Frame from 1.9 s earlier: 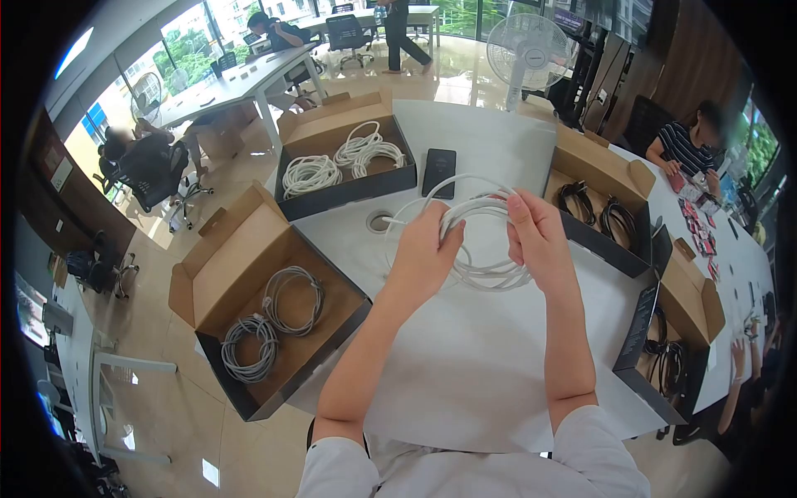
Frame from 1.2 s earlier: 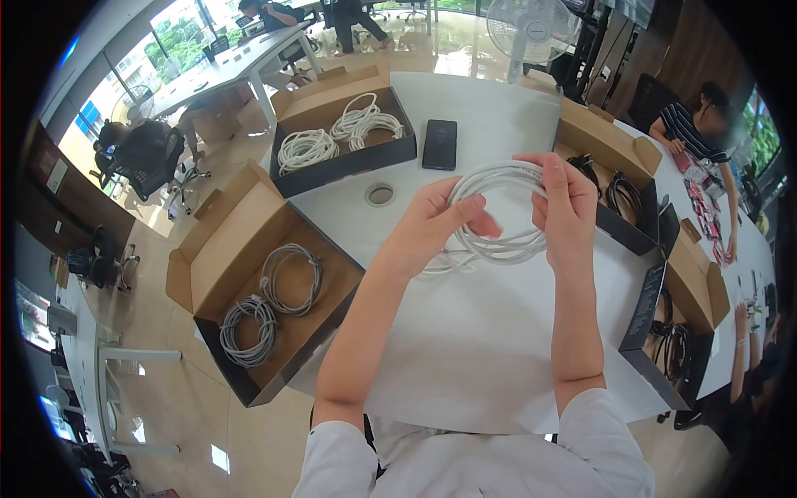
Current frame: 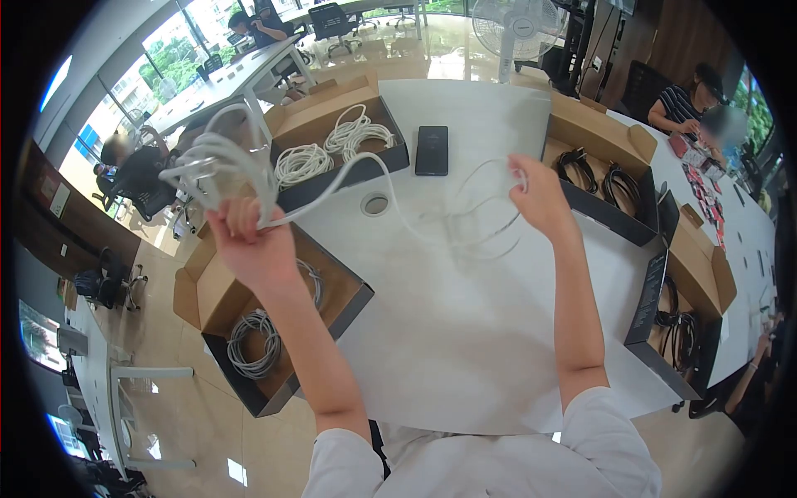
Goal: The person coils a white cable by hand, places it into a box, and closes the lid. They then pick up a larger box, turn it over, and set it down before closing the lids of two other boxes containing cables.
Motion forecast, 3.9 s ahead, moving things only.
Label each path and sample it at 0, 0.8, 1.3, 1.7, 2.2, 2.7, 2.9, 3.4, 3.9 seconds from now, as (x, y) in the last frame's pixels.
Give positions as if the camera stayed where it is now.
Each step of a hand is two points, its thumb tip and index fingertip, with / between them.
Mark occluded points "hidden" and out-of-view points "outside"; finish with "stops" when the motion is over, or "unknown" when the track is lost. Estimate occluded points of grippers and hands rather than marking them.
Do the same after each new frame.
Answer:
white network cable: (227, 174) (353, 162) (462, 204) (461, 212) (467, 226) (474, 223) (455, 209) (317, 169) (445, 191)
left hand: (205, 209)/(220, 220) (295, 171)/(316, 187) (400, 168)/(403, 201) (439, 183)/(441, 192) (435, 203)/(419, 183) (439, 219)/(457, 219) (436, 186)/(439, 199) (269, 192)/(296, 220) (396, 170)/(398, 200)
right hand: (515, 187)/(511, 159) (519, 146)/(496, 160) (517, 165)/(494, 150) (476, 199)/(467, 185) (497, 225)/(481, 202) (498, 205)/(493, 182) (473, 185)/(482, 151) (427, 237)/(413, 236) (521, 154)/(502, 166)

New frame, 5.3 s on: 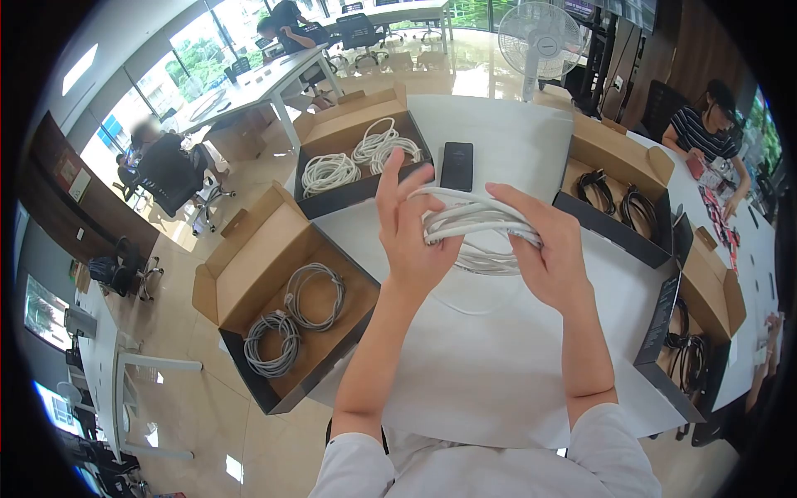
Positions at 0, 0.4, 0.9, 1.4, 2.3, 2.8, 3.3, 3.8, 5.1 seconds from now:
white network cable: (482, 233) (490, 230) (475, 212) (427, 188) (484, 224) (482, 220) (492, 223) (504, 210) (478, 224)
left hand: (452, 206)/(443, 201) (480, 221)/(475, 206) (441, 201)/(441, 223) (373, 179)/(382, 215) (467, 220)/(467, 214) (464, 230)/(472, 214) (469, 246)/(461, 231) (477, 231)/(473, 189) (500, 254)/(499, 241)
right hand: (520, 233)/(495, 186) (532, 229)/(511, 181) (504, 204)/(525, 157) (513, 192)/(492, 179) (510, 215)/(501, 180) (511, 210)/(502, 175) (517, 209)/(508, 174) (524, 188)/(519, 165) (509, 215)/(494, 185)

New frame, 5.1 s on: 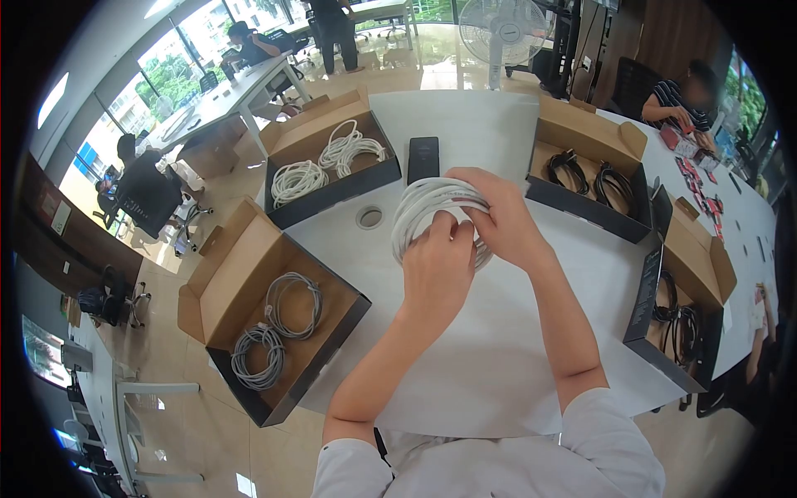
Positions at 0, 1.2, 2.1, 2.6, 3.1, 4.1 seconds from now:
white network cable: (438, 218) (463, 203) (468, 189) (419, 222) (419, 227) (474, 227)
left hand: (466, 245)/(463, 233) (473, 247)/(473, 250) (343, 187)/(384, 175) (363, 196)/(435, 232) (396, 190)/(421, 226) (465, 218)/(462, 238)
right hand: (469, 206)/(450, 177) (482, 179)/(476, 160) (498, 166)/(497, 143) (429, 209)/(417, 213) (454, 222)/(444, 160) (505, 192)/(483, 151)

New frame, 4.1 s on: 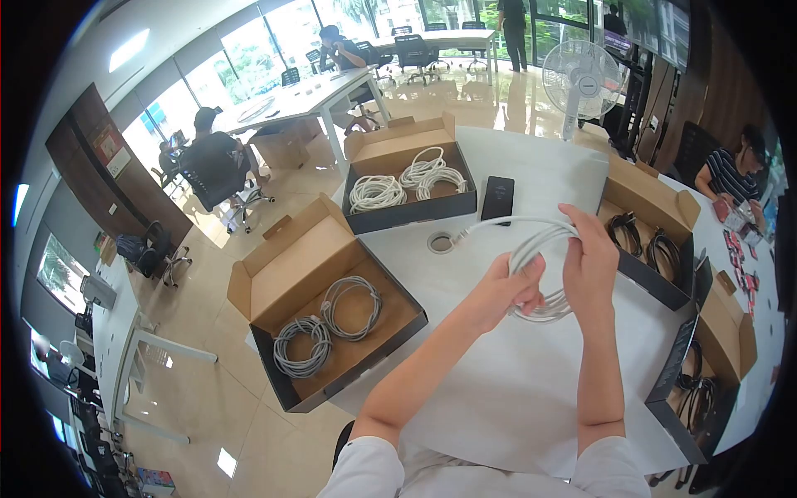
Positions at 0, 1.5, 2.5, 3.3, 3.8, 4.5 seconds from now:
white network cable: (548, 268) (521, 267) (530, 282) (537, 262) (532, 261) (528, 257)
left hand: (544, 259)/(537, 276) (512, 245)/(499, 267) (526, 256)/(526, 241) (517, 245)/(506, 245) (517, 247)/(513, 243) (507, 240)/(500, 230)
right hand: (577, 242)/(567, 204) (563, 220)/(571, 185) (531, 256)/(550, 252) (551, 234)/(577, 247) (543, 234)/(569, 247) (542, 234)/(565, 245)

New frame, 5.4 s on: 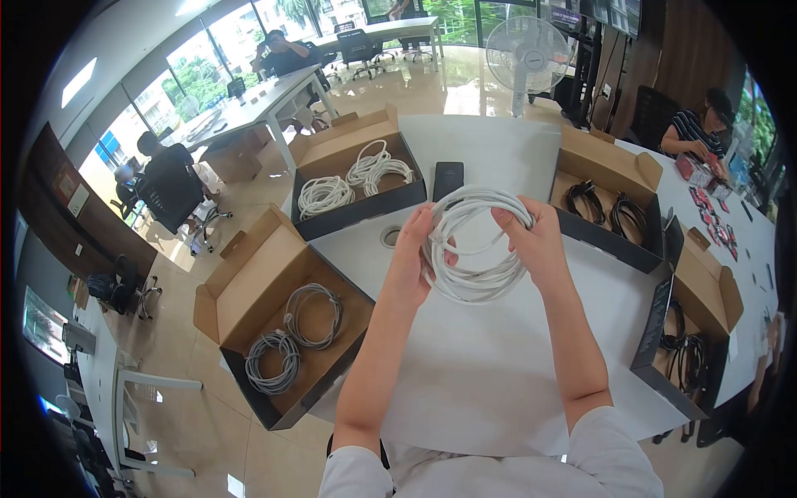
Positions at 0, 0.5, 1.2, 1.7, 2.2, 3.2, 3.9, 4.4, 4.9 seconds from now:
white network cable: (477, 244) (474, 250) (462, 270) (457, 275) (462, 261) (431, 223) (430, 224) (475, 222) (465, 224)
left hand: (428, 216)/(441, 213) (417, 234)/(431, 197) (449, 244)/(437, 219) (413, 212)/(433, 223) (412, 211)/(443, 224) (368, 214)/(398, 206) (368, 218)/(388, 216) (396, 215)/(437, 215) (394, 209)/(413, 202)
right hand: (491, 208)/(497, 223) (488, 204)/(492, 224) (465, 233)/(468, 245) (460, 269)/(474, 256) (470, 236)/(473, 209) (473, 242)/(455, 211) (493, 226)/(467, 191) (514, 206)/(508, 213) (492, 226)/(492, 240)

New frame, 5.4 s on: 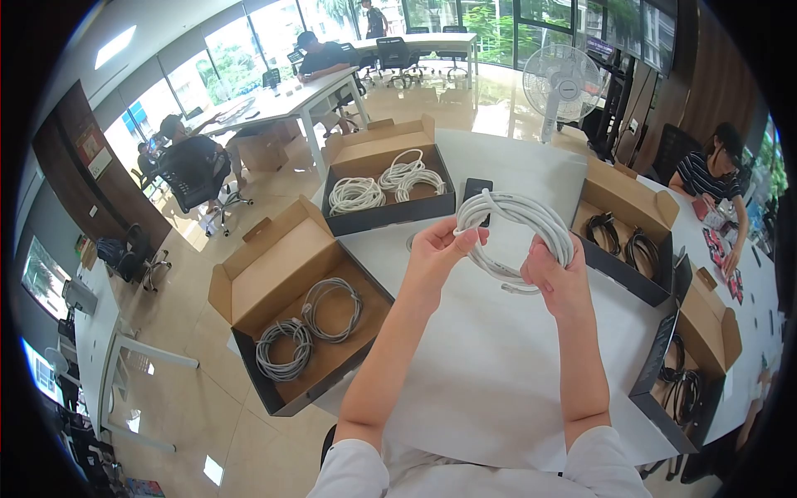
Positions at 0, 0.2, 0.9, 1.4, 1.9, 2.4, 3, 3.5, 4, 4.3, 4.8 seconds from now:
white network cable: (514, 239) (515, 239) (499, 237) (488, 240) (489, 228) (439, 123) (403, 175) stops
left hand: (471, 228)/(479, 225) (460, 222)/(486, 226) (450, 217)/(468, 230) (457, 217)/(466, 241) (421, 225)/(446, 235) (472, 281)/(475, 296) (466, 278)/(472, 292) (471, 279)/(473, 291) (471, 280)/(474, 291) (463, 279)/(468, 291) (452, 288)/(450, 274)
right hand: (537, 246)/(535, 252) (537, 241)/(534, 250) (522, 229)/(520, 236) (516, 231)/(511, 237) (514, 219)/(505, 222) (424, 144)/(434, 140) (387, 191)/(400, 187) (377, 181)/(393, 153) (386, 179)/(394, 159) (441, 230)/(444, 208) (522, 275)/(486, 272)

